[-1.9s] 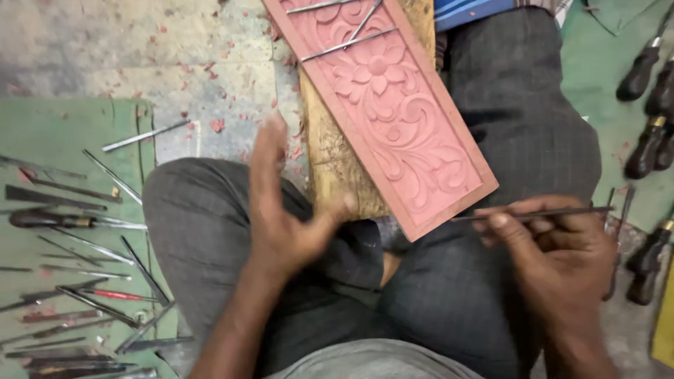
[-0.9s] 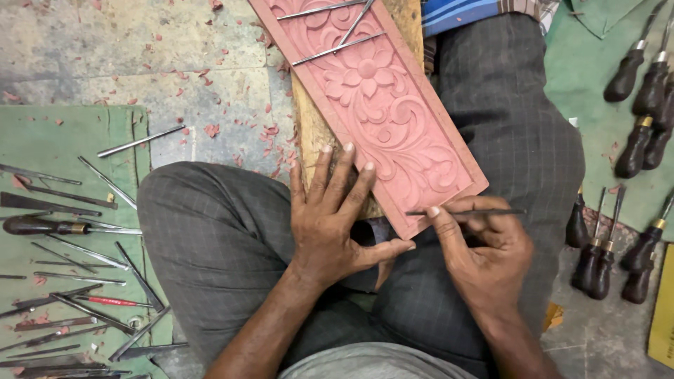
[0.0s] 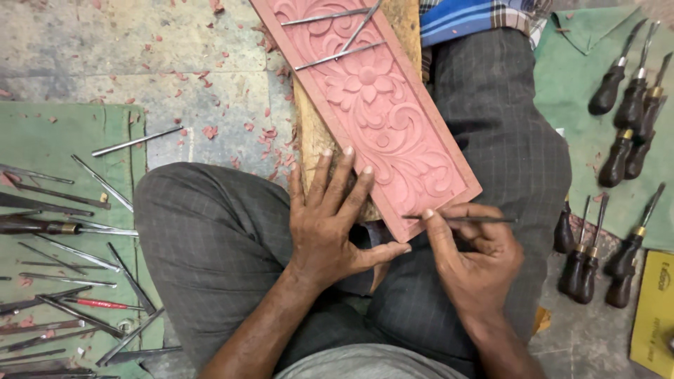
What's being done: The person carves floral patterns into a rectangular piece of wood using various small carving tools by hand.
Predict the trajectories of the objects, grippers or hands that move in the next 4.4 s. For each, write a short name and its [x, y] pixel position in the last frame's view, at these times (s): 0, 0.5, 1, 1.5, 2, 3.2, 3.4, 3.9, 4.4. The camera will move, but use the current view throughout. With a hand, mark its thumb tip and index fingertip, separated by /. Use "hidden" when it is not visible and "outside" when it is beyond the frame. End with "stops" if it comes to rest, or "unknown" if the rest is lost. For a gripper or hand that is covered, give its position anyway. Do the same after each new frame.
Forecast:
pink carved wooden panel: [374, 97] [374, 99] [374, 95] [375, 97] [372, 98] [368, 83] [368, 83] [368, 83] [360, 81]
dark thin metal chisel: [459, 219] [466, 215] [459, 221] [450, 223] [469, 201] [490, 194] [489, 198] [480, 211] [483, 219]
right hand: [435, 216]/[451, 208] [446, 215]/[459, 206] [441, 218]/[446, 213] [437, 218]/[439, 212] [450, 203]/[463, 194] [464, 197]/[480, 188] [468, 195]/[483, 187] [461, 209]/[473, 204] [463, 208]/[473, 206]

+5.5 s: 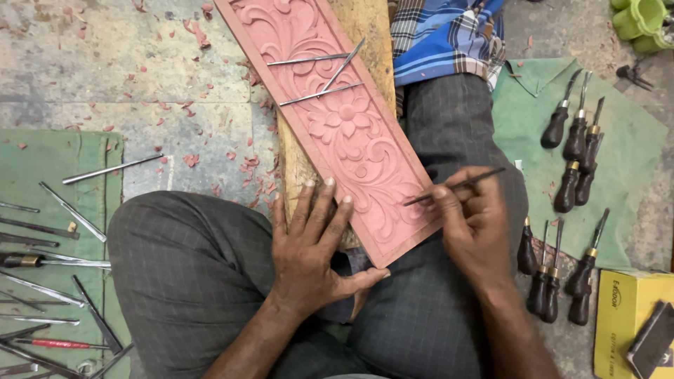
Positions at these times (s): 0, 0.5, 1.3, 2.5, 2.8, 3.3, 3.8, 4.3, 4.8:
dark thin metal chisel: [455, 186] [475, 182] [486, 211] [453, 223] [458, 225] [435, 232] [439, 233] [459, 226] [472, 222]
right hand: [441, 188]/[452, 178] [456, 186]/[469, 176] [464, 215]/[476, 205] [442, 229]/[451, 215] [448, 228]/[460, 216] [424, 240]/[435, 228] [429, 238]/[441, 226] [441, 230]/[453, 219] [454, 221]/[468, 212]

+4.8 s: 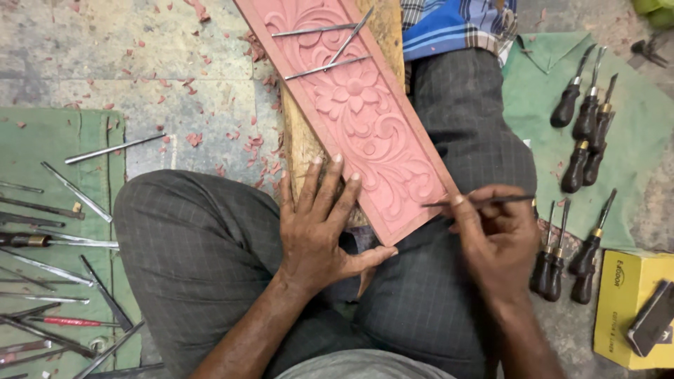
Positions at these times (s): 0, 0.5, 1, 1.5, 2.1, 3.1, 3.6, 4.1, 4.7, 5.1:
dark thin metal chisel: [477, 201] [447, 209] [473, 200] [464, 207] [508, 189] [465, 204] [520, 187] [505, 208] [487, 214] [466, 231]
right hand: [459, 200]/[474, 191] [437, 211]/[450, 199] [452, 203]/[465, 193] [455, 206]/[468, 195] [485, 190]/[500, 182] [458, 207]/[471, 196] [494, 185]/[516, 178] [484, 198]/[499, 196] [469, 204]/[479, 195] [451, 215]/[459, 208]

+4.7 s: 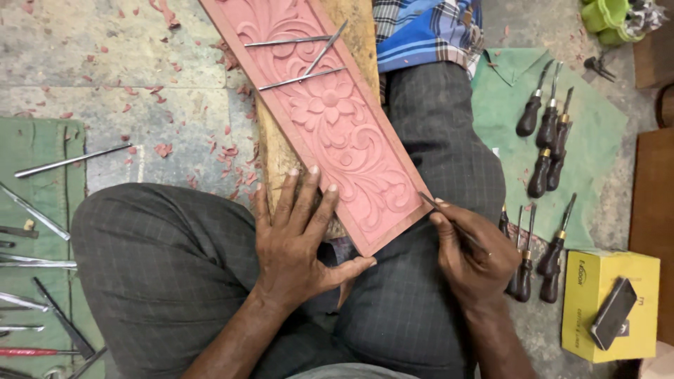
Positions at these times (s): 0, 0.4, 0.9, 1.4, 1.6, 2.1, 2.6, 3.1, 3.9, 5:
dark thin metal chisel: [455, 223] [436, 240] [429, 246] [426, 249] [435, 250] [430, 245] [421, 255] [454, 221] [457, 219] [476, 206]
right hand: [439, 213]/[448, 204] [422, 224]/[430, 218] [415, 231]/[422, 226] [412, 233]/[418, 230] [415, 230]/[422, 225] [416, 228]/[421, 223] [406, 240]/[411, 233] [444, 219]/[448, 210] [447, 214]/[456, 206] [455, 207]/[465, 199]

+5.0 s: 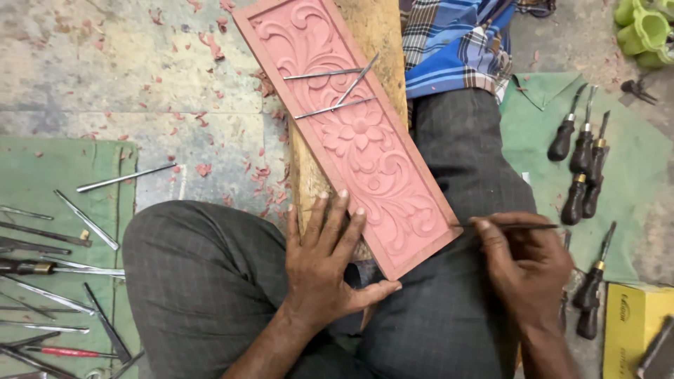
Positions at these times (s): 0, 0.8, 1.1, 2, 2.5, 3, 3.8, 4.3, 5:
dark thin metal chisel: [504, 226] [456, 197] [457, 204] [471, 212] [471, 208] [462, 199] stops
right hand: [482, 228]/[492, 219] [444, 191]/[451, 187] [445, 197]/[452, 194] [457, 204]/[464, 202] [458, 204]/[464, 200] [452, 198]/[459, 194] stops

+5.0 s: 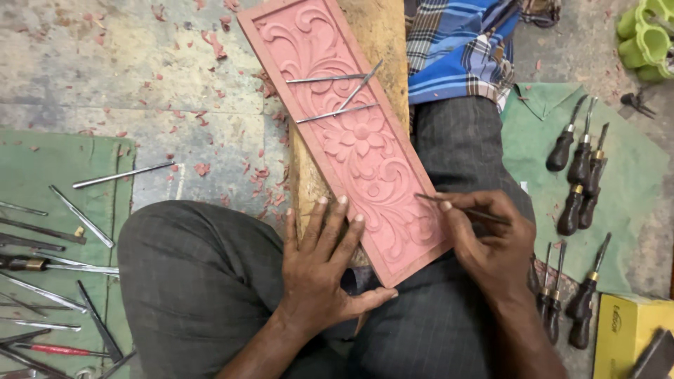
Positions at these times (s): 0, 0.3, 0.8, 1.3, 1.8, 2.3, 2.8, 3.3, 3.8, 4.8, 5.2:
pink carved wooden panel: [355, 134] [354, 135] [356, 134] [361, 139] [358, 146] [317, 201] [326, 209] [324, 214] [325, 213] [329, 206] [326, 207]
dark thin metal chisel: [462, 208] [467, 201] [470, 207] [475, 236] [417, 210] [422, 223] [426, 236] [432, 251] [436, 260] [260, 160] [257, 166]
thin silver carving chisel: [337, 114] [337, 114] [337, 114] [337, 114] [337, 114] [337, 114] [337, 114] [299, 239] [489, 218] [439, 238] [437, 243]
left hand: [393, 290]/[359, 217] [392, 291]/[359, 217] [393, 292]/[360, 217] [323, 207]/[264, 152] [253, 38]/[270, 55] [190, 192]/[208, 196] [202, 225]/[214, 221] [197, 226]/[217, 233] [411, 248]/[416, 230] [232, 183]/[211, 180] [195, 161]/[188, 161]
right hand: [453, 208]/[461, 204] [456, 201]/[462, 196] [459, 206]/[466, 202] [475, 224]/[465, 227] [405, 221]/[422, 210] [387, 212]/[403, 194] [326, 224]/[317, 201] [304, 249]/[297, 235] [481, 212]/[489, 211] [417, 232]/[421, 226] [416, 236]/[418, 230]

